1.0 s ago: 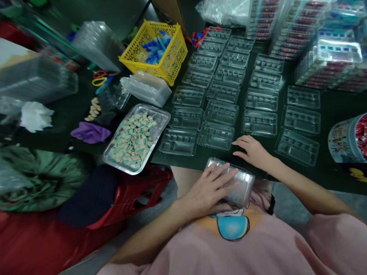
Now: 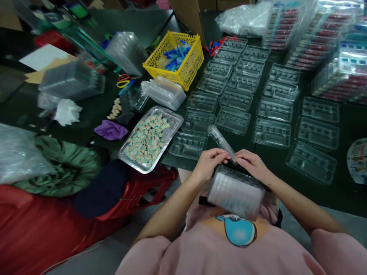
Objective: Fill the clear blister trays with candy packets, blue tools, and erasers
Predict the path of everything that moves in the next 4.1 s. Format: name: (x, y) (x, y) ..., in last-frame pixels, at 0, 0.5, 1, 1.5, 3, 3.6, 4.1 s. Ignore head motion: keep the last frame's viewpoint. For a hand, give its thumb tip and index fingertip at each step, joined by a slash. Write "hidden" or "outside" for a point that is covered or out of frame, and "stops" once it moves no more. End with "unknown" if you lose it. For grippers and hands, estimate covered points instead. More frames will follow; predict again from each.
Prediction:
stack of clear blister trays: (236, 192) (236, 192) (242, 189) (244, 196) (245, 198) (242, 196) (240, 195)
clear blister tray: hidden hidden hidden hidden (254, 159) (252, 168) (250, 169)
left hand: (227, 154)/(228, 156) (200, 171)/(207, 163) (210, 188)/(218, 167) (225, 185)/(228, 165) (243, 201)/(249, 189) (246, 170)/(260, 169) (244, 173)/(260, 176)
right hand: (237, 160)/(233, 163) (238, 162)/(235, 160) (259, 189)/(252, 178) (256, 186)/(254, 188) (271, 159)/(273, 165) (263, 173)/(265, 178) (262, 173)/(265, 180)

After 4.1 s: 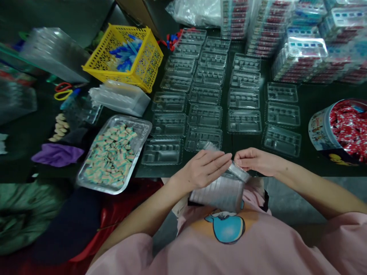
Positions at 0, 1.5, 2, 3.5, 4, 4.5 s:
stack of clear blister trays: (218, 191) (219, 188) (219, 188) (214, 177) hidden hidden
clear blister tray: (228, 162) (239, 145) stops
clear blister tray: hidden (210, 134) (221, 133) hidden (320, 93) (320, 93)
round tin of red candy packets: (343, 130) (343, 130) (343, 130) (343, 130) (353, 132) (354, 133)
left hand: (219, 168)/(233, 167) (197, 124)/(197, 118) (211, 135)/(211, 134) (204, 158)/(204, 151) unknown
right hand: (234, 164)/(240, 169) (239, 146)/(237, 131) (244, 129)/(243, 116) unknown

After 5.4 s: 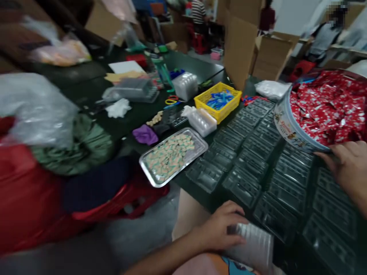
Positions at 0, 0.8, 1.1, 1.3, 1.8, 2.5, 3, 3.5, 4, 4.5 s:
stack of clear blister trays: (251, 244) (243, 226) (241, 221) (247, 221) (257, 242) (254, 243) (251, 239) (249, 241) (252, 238) (254, 239)
clear blister tray: hidden hidden hidden hidden hidden hidden hidden (289, 228) outside outside
round tin of red candy packets: (327, 111) (144, 116) (171, 124) stops
right hand: (319, 157)/(327, 161) (155, 131)/(153, 128) unknown

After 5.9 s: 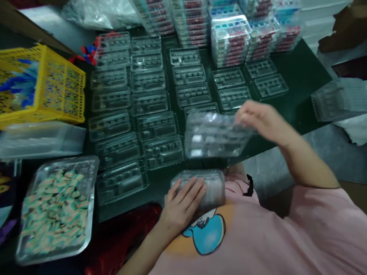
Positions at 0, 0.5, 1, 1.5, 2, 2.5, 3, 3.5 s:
clear blister tray: (218, 136) (278, 108) (274, 107) stops
clear blister tray: hidden hidden hidden (198, 166) (253, 148) (246, 145) (242, 147) (241, 143)
left hand: (197, 201)/(206, 188) (208, 202)/(208, 184) (207, 207)/(210, 189) (206, 211)/(207, 192) (205, 205)/(206, 188) (205, 203)/(205, 186) (200, 202)/(204, 185) (204, 205)/(207, 186)
right hand: (241, 119)/(240, 125) (286, 91)/(290, 93) (208, 184)/(209, 184) (211, 156)/(214, 158) (258, 138)/(260, 140) (260, 128)/(258, 130) (255, 126)/(258, 128) (261, 120)/(262, 121)

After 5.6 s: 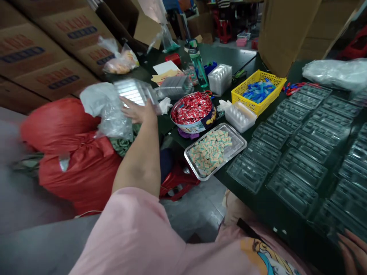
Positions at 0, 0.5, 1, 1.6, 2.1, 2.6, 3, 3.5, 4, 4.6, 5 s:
stack of clear blister trays: (136, 97) (164, 107) (168, 103) (168, 103) (168, 103) (168, 103) hidden hidden hidden hidden hidden
bunch of red candy packets: hidden hidden hidden (191, 104) (176, 90) (279, 125) outside outside outside outside outside
left hand: (150, 95)/(126, 93) (170, 101)/(156, 95) unknown

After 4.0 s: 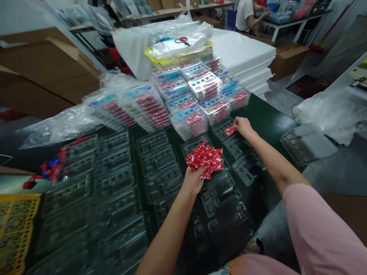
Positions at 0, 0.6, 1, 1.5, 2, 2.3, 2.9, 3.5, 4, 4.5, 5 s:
bunch of red candy packets: (205, 159) (221, 173) (218, 175) (217, 174) (210, 189) (215, 194) (212, 207) (178, 211) (181, 208) (179, 215) (186, 213)
red candy packet: hidden (226, 156) (247, 143) stops
red candy packet: hidden hidden hidden hidden hidden hidden hidden (204, 150) (199, 159) stops
red candy packet: hidden hidden hidden hidden hidden hidden hidden hidden (192, 208) (219, 170) (214, 178)
left hand: (210, 166)/(204, 162) (223, 180)/(220, 174) (222, 184)/(217, 179) (221, 183)/(216, 177) (215, 198)/(211, 192) (219, 203)/(215, 197) (215, 218)/(210, 208) (185, 222)/(181, 213) (188, 219)/(184, 208) (188, 226)/(182, 213) (194, 225)/(189, 212)
right hand: (234, 126)/(234, 125) (226, 152)/(224, 148) (250, 139)/(250, 137) (238, 158)/(236, 157) (266, 162)/(262, 161) (261, 164)/(260, 160) (232, 203)/(229, 195) (208, 147)/(207, 147) (198, 199)/(199, 194) (225, 169)/(226, 167) (207, 205)/(206, 198)

